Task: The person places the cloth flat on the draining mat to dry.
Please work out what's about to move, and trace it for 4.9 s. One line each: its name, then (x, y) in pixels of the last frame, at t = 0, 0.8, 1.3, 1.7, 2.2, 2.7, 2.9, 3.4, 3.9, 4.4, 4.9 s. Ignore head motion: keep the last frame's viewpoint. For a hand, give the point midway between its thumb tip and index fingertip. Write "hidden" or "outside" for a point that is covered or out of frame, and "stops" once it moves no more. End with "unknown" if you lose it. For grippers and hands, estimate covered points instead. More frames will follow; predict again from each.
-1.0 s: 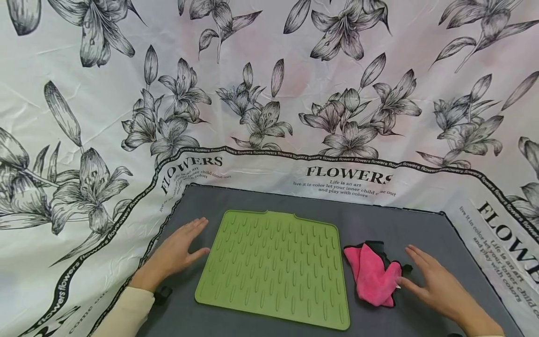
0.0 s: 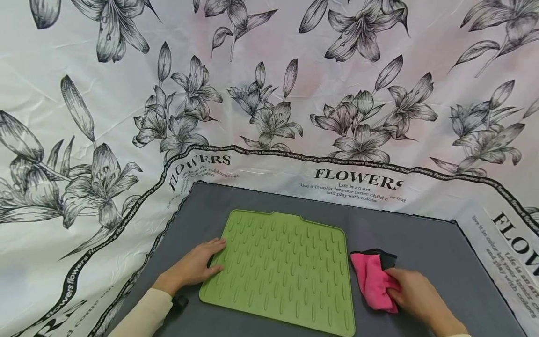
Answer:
pink cloth with black trim: (375, 279) (383, 257) (355, 228) (313, 219) (282, 255) (284, 257) (284, 257) (284, 257) (284, 257) (286, 261) (281, 269)
left hand: (230, 253) (230, 254) (229, 254) (229, 254) (229, 254) (229, 250) (231, 240) (250, 228) (272, 233) (282, 248) (268, 254)
right hand: (387, 281) (407, 261) (379, 230) (335, 220) (306, 247) (326, 241) (327, 241) (323, 247) (317, 257) (313, 270) (314, 264)

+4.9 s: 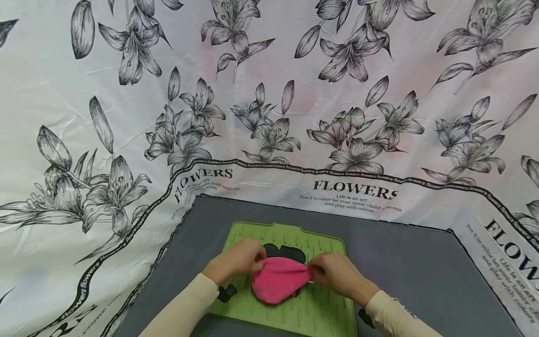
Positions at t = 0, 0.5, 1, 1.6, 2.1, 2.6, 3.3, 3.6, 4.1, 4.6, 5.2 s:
pink cloth with black trim: (281, 275) (296, 251) (299, 257) (301, 258) (288, 270) (283, 253) (286, 253) (284, 252) (284, 249) (282, 263) (286, 265)
left hand: (269, 261) (283, 230) (277, 241) (283, 251) (264, 257) (261, 237) (256, 261) (256, 282) (253, 268) (252, 262) (247, 283)
right hand: (313, 270) (332, 243) (346, 263) (335, 271) (330, 264) (329, 238) (317, 267) (312, 267) (311, 259) (329, 256) (321, 293)

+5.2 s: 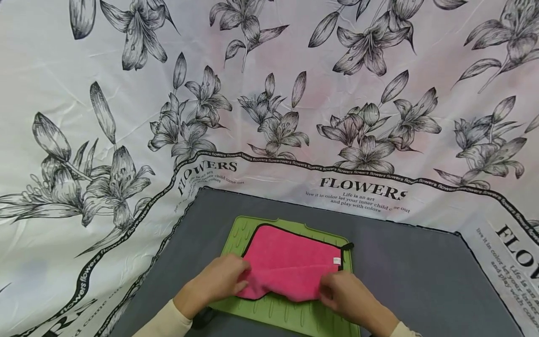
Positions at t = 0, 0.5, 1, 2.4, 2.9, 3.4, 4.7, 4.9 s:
pink cloth with black trim: (291, 264) (290, 264) (287, 265) (291, 279) (292, 278) (291, 277) (289, 273) (289, 273)
left hand: (250, 282) (251, 291) (251, 293) (263, 243) (272, 231) (269, 239) (265, 237) (265, 237)
right hand: (327, 294) (321, 294) (319, 287) (337, 260) (340, 254) (336, 254) (334, 246) (334, 246)

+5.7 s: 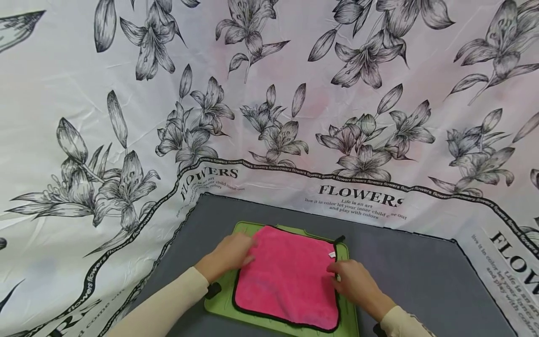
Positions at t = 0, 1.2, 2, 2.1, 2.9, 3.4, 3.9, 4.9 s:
left hand: (260, 254) (246, 306) (242, 311) (244, 308) (255, 254) (257, 239) stops
right hand: (333, 277) (331, 327) outside outside (333, 278) (333, 263) (334, 257) (331, 251)

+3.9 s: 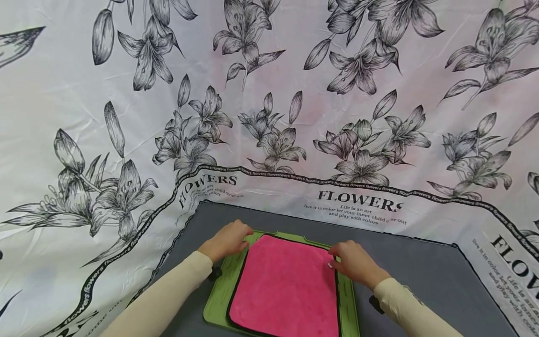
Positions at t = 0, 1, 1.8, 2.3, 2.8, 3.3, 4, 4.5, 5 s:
left hand: (255, 238) (257, 242) (262, 242) (263, 243) (258, 236) (261, 246) (252, 232) (238, 226) unknown
right hand: (334, 262) (330, 257) (327, 257) (328, 257) (329, 255) (329, 258) (334, 256) (354, 252) unknown

